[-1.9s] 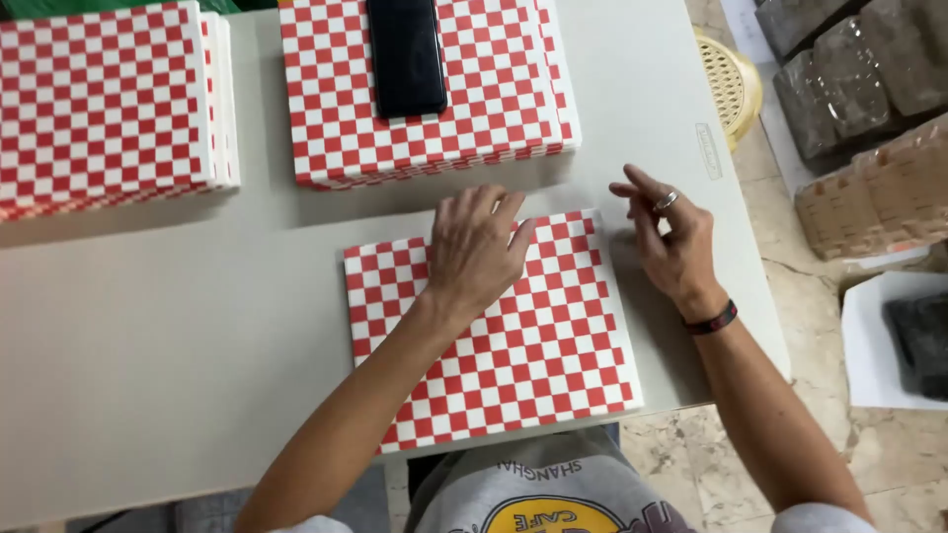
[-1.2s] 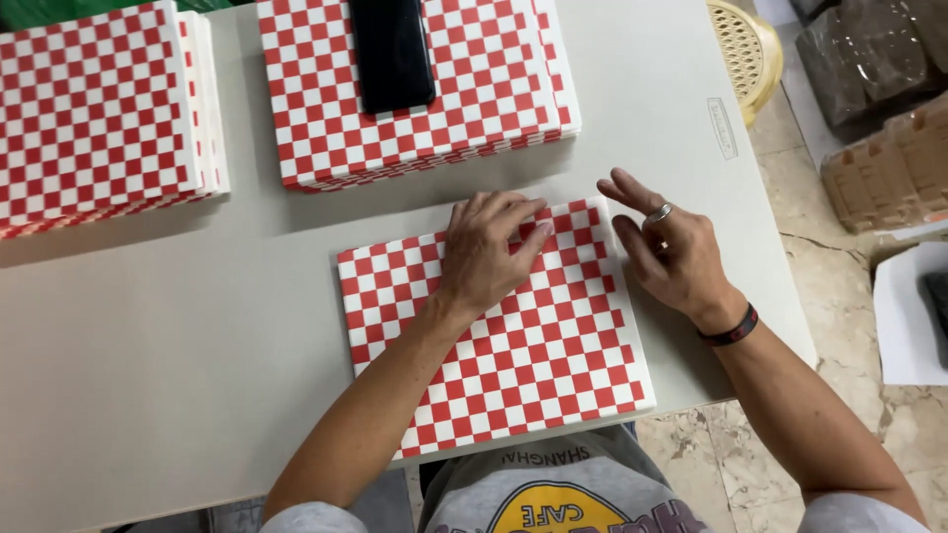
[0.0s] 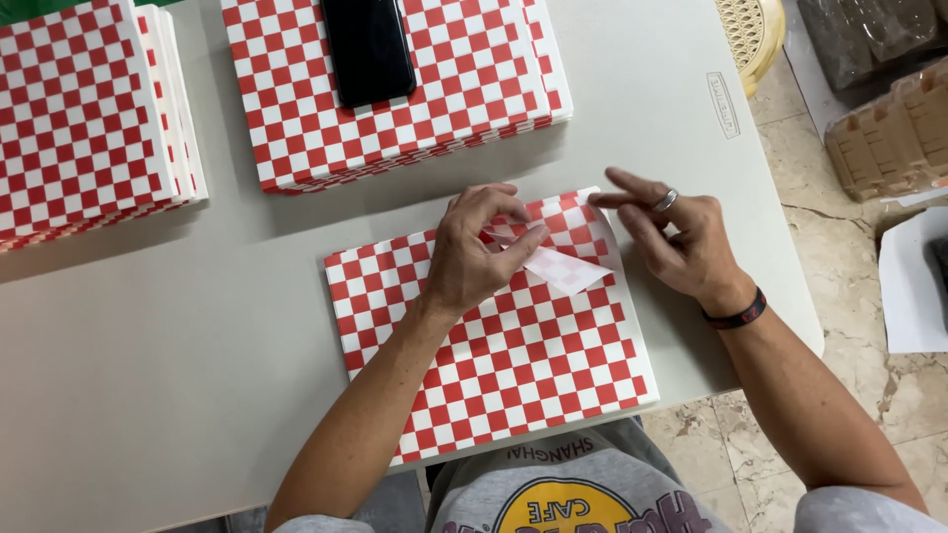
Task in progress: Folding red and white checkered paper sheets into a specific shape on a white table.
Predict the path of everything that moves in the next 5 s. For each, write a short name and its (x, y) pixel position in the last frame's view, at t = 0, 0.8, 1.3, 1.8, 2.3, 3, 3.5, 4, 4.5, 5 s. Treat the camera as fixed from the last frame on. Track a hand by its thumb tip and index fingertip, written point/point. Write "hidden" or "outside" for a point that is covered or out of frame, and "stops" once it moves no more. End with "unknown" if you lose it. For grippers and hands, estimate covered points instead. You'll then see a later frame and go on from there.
left hand: (541, 233)/(524, 228) (533, 226)/(523, 217) (531, 219)/(510, 251) (526, 211)/(512, 219) (528, 219)/(512, 250) (527, 221)/(514, 244) (527, 220)/(510, 251) (532, 223)/(521, 210) (540, 233)/(528, 229) (513, 226)/(517, 247)
right hand: (625, 210)/(606, 170) (626, 203)/(614, 157) (607, 224)/(588, 188) (628, 204)/(607, 168) (605, 231)/(575, 200) (610, 226)/(580, 192) (611, 218)/(585, 182) (627, 207)/(609, 163) (629, 196)/(619, 154) (626, 196)/(614, 157)

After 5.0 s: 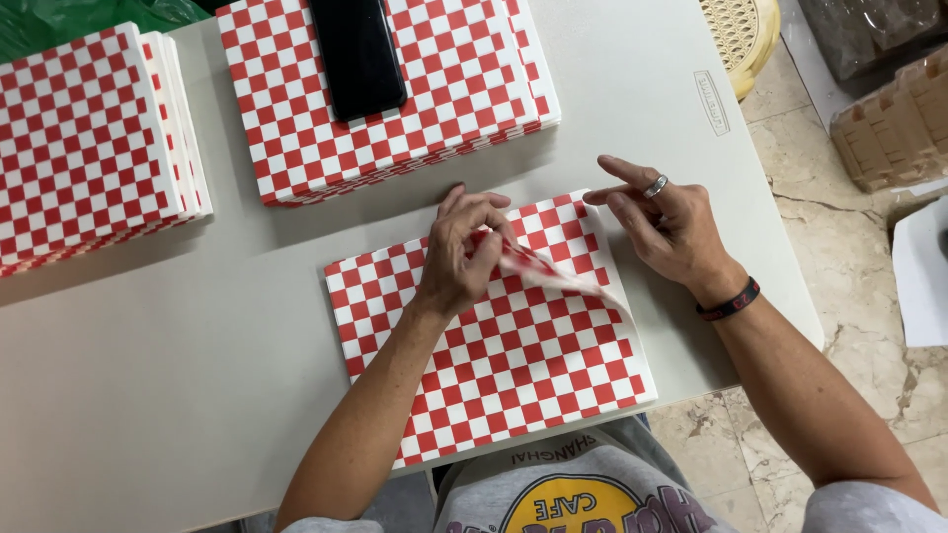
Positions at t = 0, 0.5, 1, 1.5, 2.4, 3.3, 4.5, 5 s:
left hand: (503, 230)/(508, 250) (531, 239)/(519, 221) (524, 232)/(503, 256) (528, 232)/(511, 233) (521, 227)/(506, 253) (523, 218)/(503, 254) (522, 220)/(505, 223) (521, 224)/(504, 238)
right hand: (613, 197)/(599, 159) (585, 225)/(557, 191) (591, 216)/(565, 178) (625, 197)/(601, 156) (589, 237)/(555, 217) (597, 220)/(566, 185) (622, 218)/(591, 183) (628, 226)/(593, 184)

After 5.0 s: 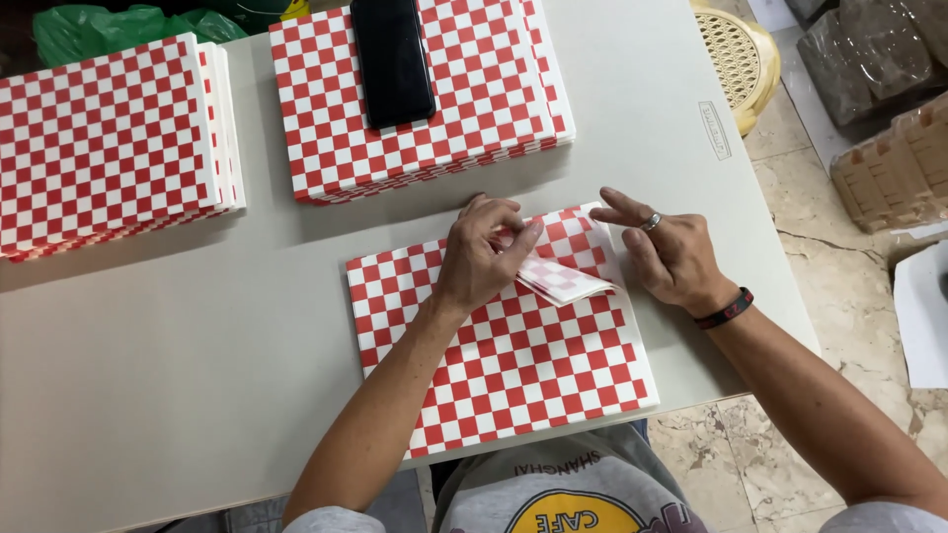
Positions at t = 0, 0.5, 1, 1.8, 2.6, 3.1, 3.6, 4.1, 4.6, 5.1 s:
thin bundle of red and white checkered paper sheets: (501, 329) (500, 327) (500, 330) (499, 329) (501, 332) (502, 328) (500, 329) (504, 336) (339, 373) (213, 378)
left hand: (538, 228)/(521, 241) (536, 229)/(518, 255) (534, 230)/(520, 254) (540, 233)/(539, 225) (539, 237)/(539, 217) (542, 240)/(536, 227) (545, 240)/(547, 230) (538, 275)/(546, 225) (299, 299)/(315, 273) (192, 322)/(177, 283)
right hand: (638, 233)/(606, 193) (625, 242)/(594, 201) (622, 238)/(589, 202) (615, 220)/(612, 178) (589, 228)/(584, 206) (582, 223)/(587, 225) (571, 221)/(590, 229) (587, 221)/(579, 202) (581, 235)/(573, 209) (585, 230)/(575, 207)

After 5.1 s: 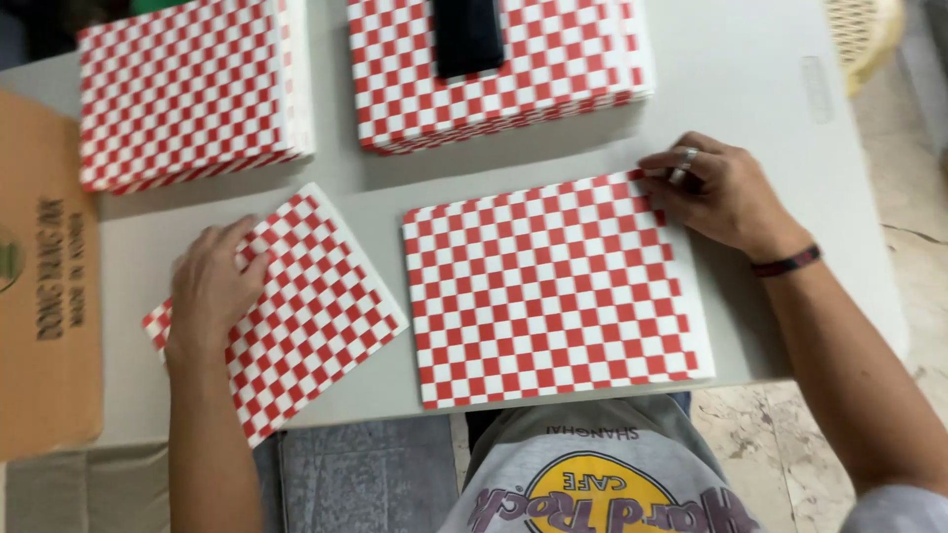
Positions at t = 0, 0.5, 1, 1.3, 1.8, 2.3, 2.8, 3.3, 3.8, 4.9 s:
left hand: (263, 256)/(250, 219) (457, 313)/(419, 289) (520, 266)/(505, 222) (641, 398)/(642, 338) (619, 347)/(619, 339) (635, 376)/(624, 343) (496, 392)/(506, 353) (499, 376)/(475, 369) (495, 383)/(483, 352) (440, 374)/(432, 393)
right hand: (652, 189)/(643, 164) (663, 207)/(678, 204) (709, 242)/(727, 213) (749, 310)/(754, 284) (752, 304)/(740, 286) (757, 296)/(745, 281) (673, 310)/(673, 292) (680, 305)/(676, 290) (686, 299)/(684, 303) (690, 302)/(683, 294)

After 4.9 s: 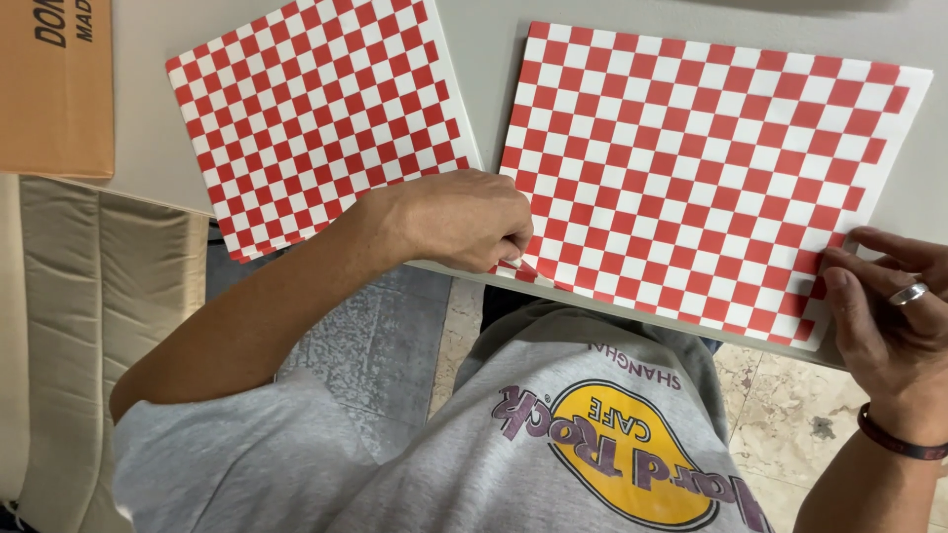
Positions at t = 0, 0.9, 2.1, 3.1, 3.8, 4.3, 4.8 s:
left hand: (512, 250)/(496, 266) (509, 251)/(509, 257) (808, 89)/(851, 67) (748, 135)/(842, 84) (816, 111)/(901, 66) (866, 116)/(880, 50) (858, 111)/(873, 70)
right hand: (841, 267)/(837, 255) (841, 266)/(840, 254) (907, 137)/outside (906, 136)/outside (917, 130)/(931, 156) (917, 128)/(938, 131) (930, 108)/outside

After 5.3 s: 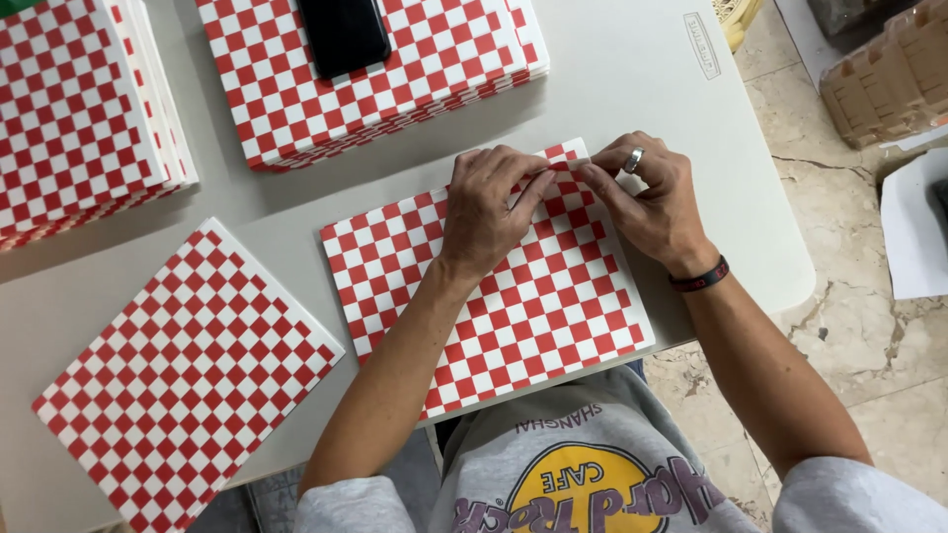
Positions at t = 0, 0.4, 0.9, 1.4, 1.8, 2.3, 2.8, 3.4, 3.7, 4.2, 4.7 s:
thin bundle of red and white checkered paper sheets: (188, 376) (188, 376) (195, 380) (186, 443) outside (169, 354) (509, 258) (474, 301) (472, 298) (472, 303) (477, 297)
left hand: (551, 178)/(550, 167) (317, 290)/(290, 256) (159, 512)/(125, 518) outside/(136, 513) outside outside (414, 331)/(402, 294) (390, 348)/(380, 329) (388, 344)/(376, 323) (395, 362)/(374, 337) (528, 199)/(539, 133)
right hand: (583, 165)/(583, 173) (601, 148)/(605, 121) (263, 338)/(258, 303) (250, 363)/(254, 345) (104, 385)/(157, 282) (346, 285)/(328, 241) (646, 252)/(651, 254) (550, 247)/(556, 249) (553, 242)/(566, 248) (576, 230)/(598, 243) (568, 234)/(579, 222)

